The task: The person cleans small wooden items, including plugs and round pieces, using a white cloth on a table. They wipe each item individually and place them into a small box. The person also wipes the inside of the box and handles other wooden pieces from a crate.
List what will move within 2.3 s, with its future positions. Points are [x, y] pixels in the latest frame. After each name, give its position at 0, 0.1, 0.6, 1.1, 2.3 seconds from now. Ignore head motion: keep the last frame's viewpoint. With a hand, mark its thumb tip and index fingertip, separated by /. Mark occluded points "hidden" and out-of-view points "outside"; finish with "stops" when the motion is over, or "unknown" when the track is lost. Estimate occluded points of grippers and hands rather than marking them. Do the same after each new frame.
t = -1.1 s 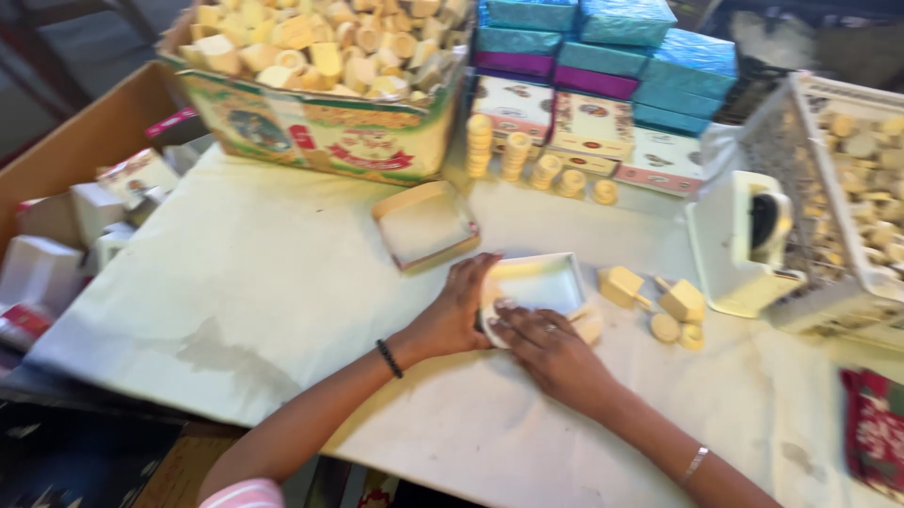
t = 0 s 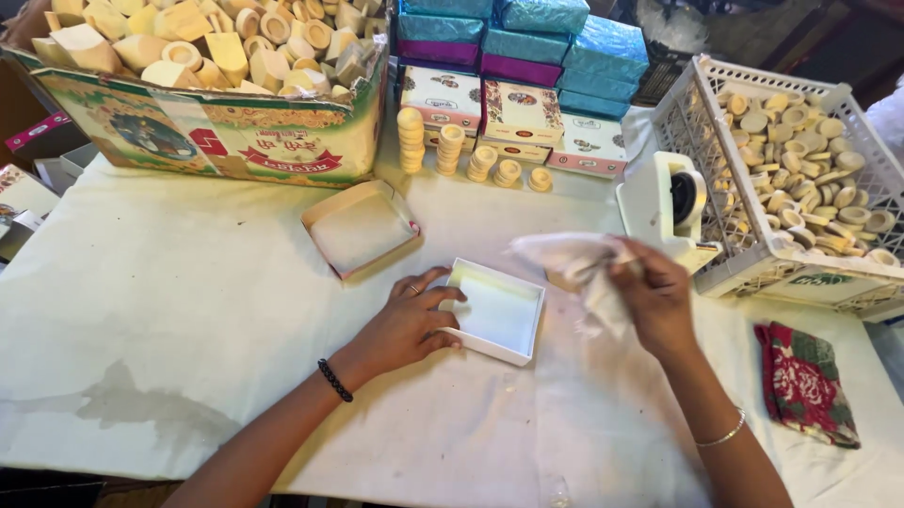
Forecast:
small white cardboard box: [492, 310] [498, 311] [502, 306] [488, 272] [515, 332]
white cloth: [586, 272] [609, 261] [532, 270] [528, 313] [496, 321]
left hand: [459, 355]/[451, 330] [463, 346]/[455, 333] [455, 323]/[475, 318] [446, 307]/[473, 300] [472, 374]/[477, 357]
right hand: [603, 277]/[597, 256] [639, 263]/[637, 234] [575, 291]/[559, 254] [534, 311]/[524, 286] [503, 366]/[487, 365]

